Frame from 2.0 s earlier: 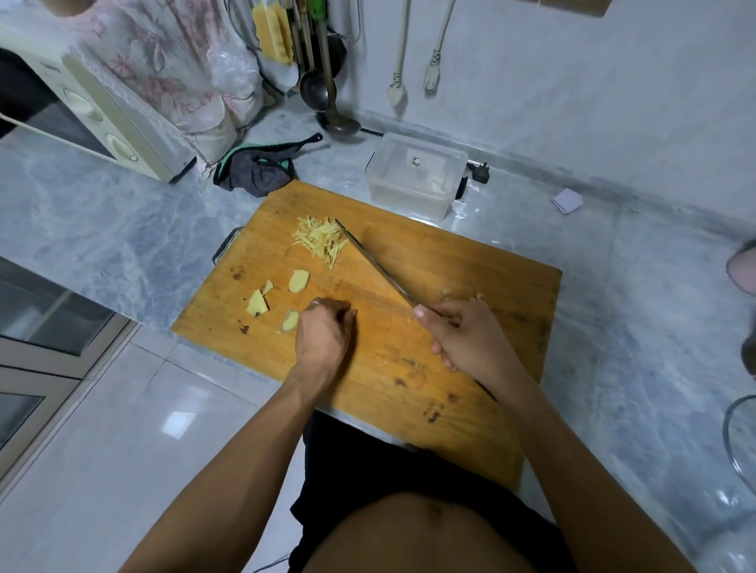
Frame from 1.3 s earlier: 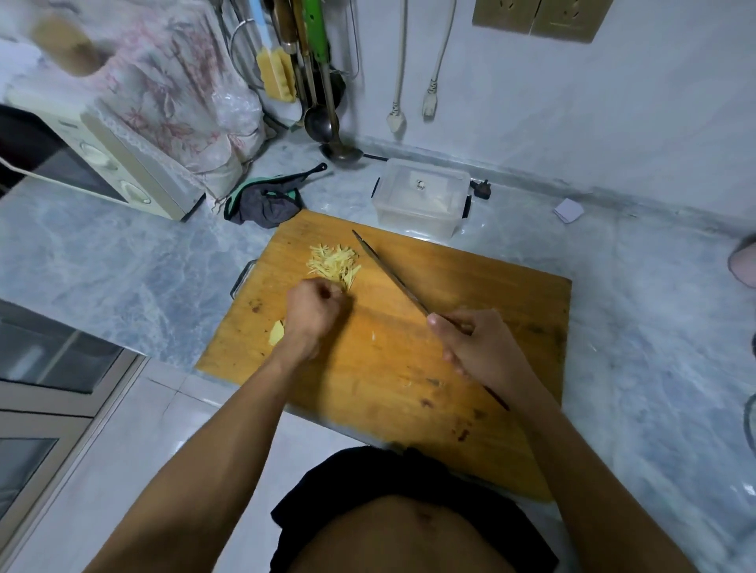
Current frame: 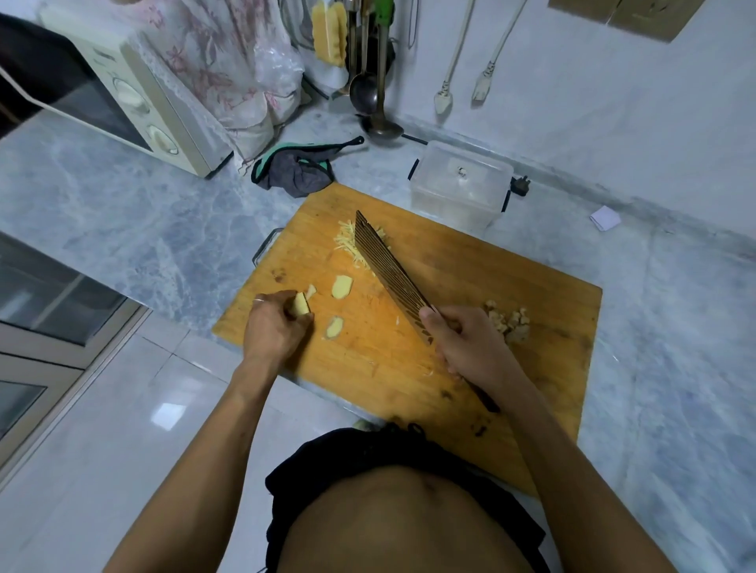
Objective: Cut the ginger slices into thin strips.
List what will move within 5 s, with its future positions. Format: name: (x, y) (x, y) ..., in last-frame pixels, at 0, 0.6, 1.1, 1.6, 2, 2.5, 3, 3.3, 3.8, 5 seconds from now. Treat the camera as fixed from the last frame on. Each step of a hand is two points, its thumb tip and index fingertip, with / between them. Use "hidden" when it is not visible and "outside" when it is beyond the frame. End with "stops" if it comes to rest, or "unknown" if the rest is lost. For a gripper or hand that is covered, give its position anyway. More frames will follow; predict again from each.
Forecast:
kitchen cleaver: (406, 293) (415, 305) (416, 308) (424, 305) (445, 313) (440, 308) (444, 324) (433, 345) (444, 351) (446, 356)
angular ginger slice: (300, 305) (308, 324) (308, 323) (309, 322) (391, 338) (394, 341) (394, 341) (395, 341) (409, 353) (418, 353)
oval ginger slice: (341, 287) (341, 287) (341, 287) (341, 287) (341, 287) (344, 288) (388, 335) (388, 338) (402, 350) (407, 349)
left hand: (311, 318)/(298, 296) (308, 328)/(306, 314) (336, 326)/(331, 325) (308, 325)/(310, 324) (378, 335)/(385, 335) (341, 290)/(339, 278) (392, 339)/(386, 329) (386, 336)/(380, 330) (396, 354)/(393, 355) (408, 371)/(410, 355)
right hand: (422, 306)/(446, 342) (431, 318)/(444, 354) (431, 322)/(436, 358) (439, 319)/(441, 354) (460, 331)/(458, 361) (456, 327)/(457, 357) (460, 343)/(461, 372) (454, 364)/(471, 402) (474, 363)/(503, 397) (475, 367)/(514, 399)

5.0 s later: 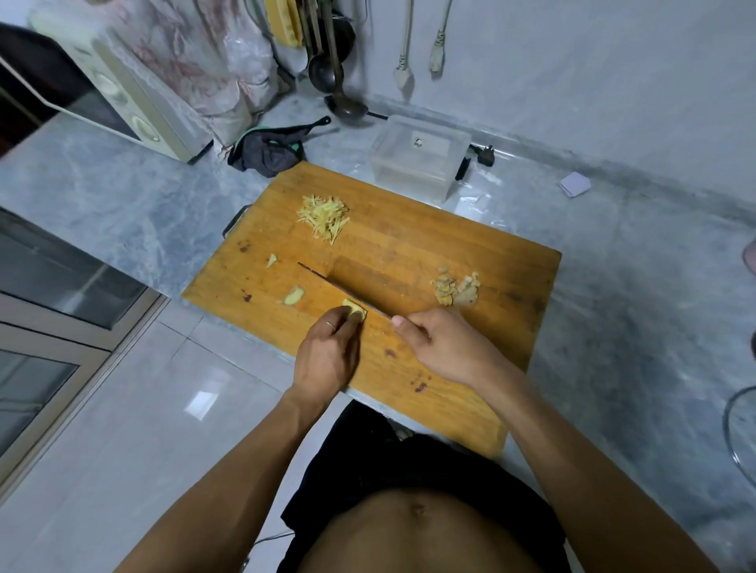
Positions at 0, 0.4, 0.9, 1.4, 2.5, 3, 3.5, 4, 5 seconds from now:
kitchen cleaver: (364, 304) (355, 313) (353, 316) (353, 314) (349, 314) (353, 315) (352, 315) stops
right hand: (393, 315)/(428, 344) (382, 330)/(388, 346) (382, 337)/(385, 330) (383, 334)/(387, 342) (379, 334)/(384, 330) (383, 335)/(386, 340) (379, 335)/(383, 329) (381, 337)/(384, 334) (375, 335)/(381, 331)

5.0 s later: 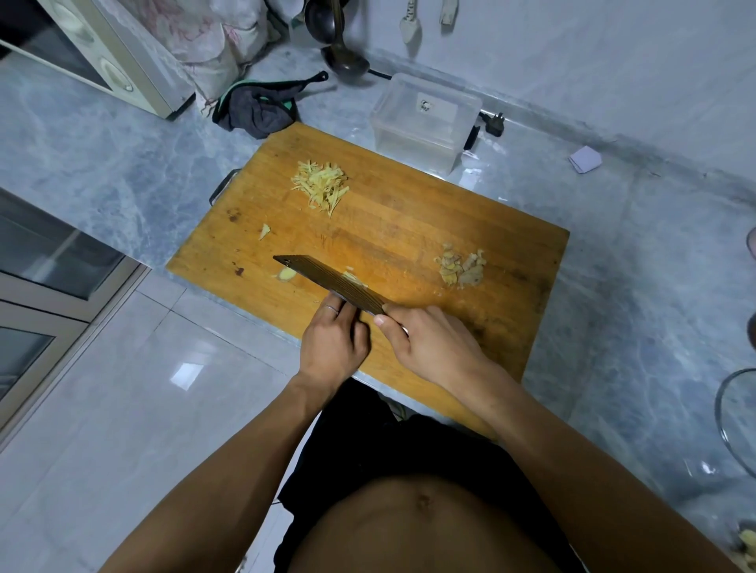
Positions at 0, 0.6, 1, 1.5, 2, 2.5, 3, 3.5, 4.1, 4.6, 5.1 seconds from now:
left hand: (355, 321)/(361, 303) (353, 324)/(358, 311) (355, 323)/(361, 309) (354, 324)/(357, 313) (354, 326)/(361, 309) (355, 326)/(359, 311) (357, 324)/(358, 317) (355, 324)/(358, 317) (355, 327)/(355, 325) (356, 327)/(354, 323) (355, 330)/(352, 329)

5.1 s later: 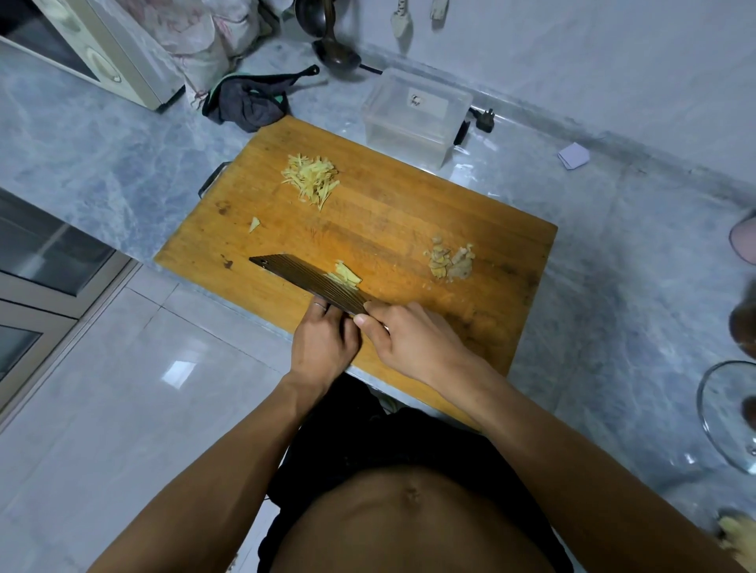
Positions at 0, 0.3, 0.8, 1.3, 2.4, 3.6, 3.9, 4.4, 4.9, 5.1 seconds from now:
left hand: (344, 323)/(342, 322) (345, 319)/(341, 322) (345, 317)/(339, 328) (345, 317)/(339, 330) (347, 316)/(339, 329) (345, 320)/(342, 326) (344, 326)/(339, 334) stops

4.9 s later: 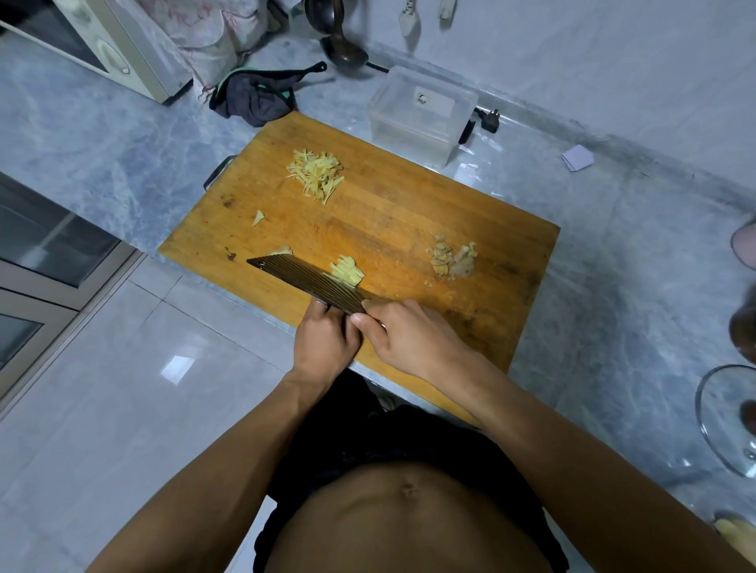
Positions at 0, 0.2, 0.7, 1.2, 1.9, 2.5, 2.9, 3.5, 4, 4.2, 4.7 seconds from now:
kitchen cleaver: (325, 289) (326, 286) (340, 295) stops
left hand: (346, 317)/(337, 334) (345, 320)/(339, 330) (345, 316)/(345, 319) (345, 317)/(343, 327) (348, 316)/(345, 326) (348, 324)/(347, 325) (344, 320)/(344, 329) (348, 317)/(346, 322) (346, 316)/(349, 302) (345, 318)/(343, 322) (347, 317)/(348, 311)
right hand: (357, 312)/(369, 310) (360, 309)/(368, 304) (375, 315)/(384, 316) (375, 315)/(385, 321) (379, 320)/(389, 321) (381, 320)/(389, 316) (381, 320)/(394, 322) (382, 322)/(391, 320) (382, 315)/(389, 316) (383, 321)/(391, 321) (378, 315)/(385, 316)

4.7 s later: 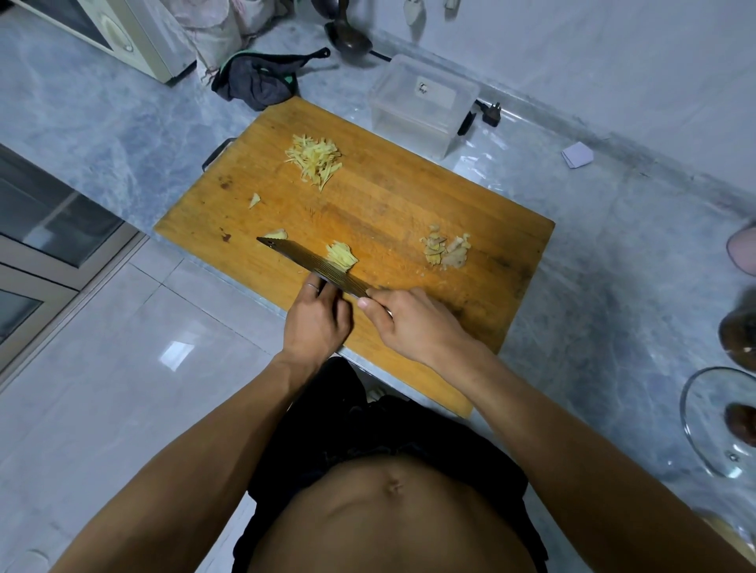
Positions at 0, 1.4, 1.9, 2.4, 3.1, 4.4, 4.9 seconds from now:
left hand: (337, 302)/(339, 296) (335, 302)/(333, 308) (334, 301)/(337, 295) (335, 300)/(341, 289) (334, 302)/(333, 305) (335, 295)/(337, 281) (333, 296)/(337, 279)
right hand: (366, 298)/(374, 301) (363, 303)/(371, 301) (363, 299)/(376, 306) (366, 297)/(376, 304) (364, 303)/(372, 300) (366, 285)/(385, 320) (367, 283)/(394, 309)

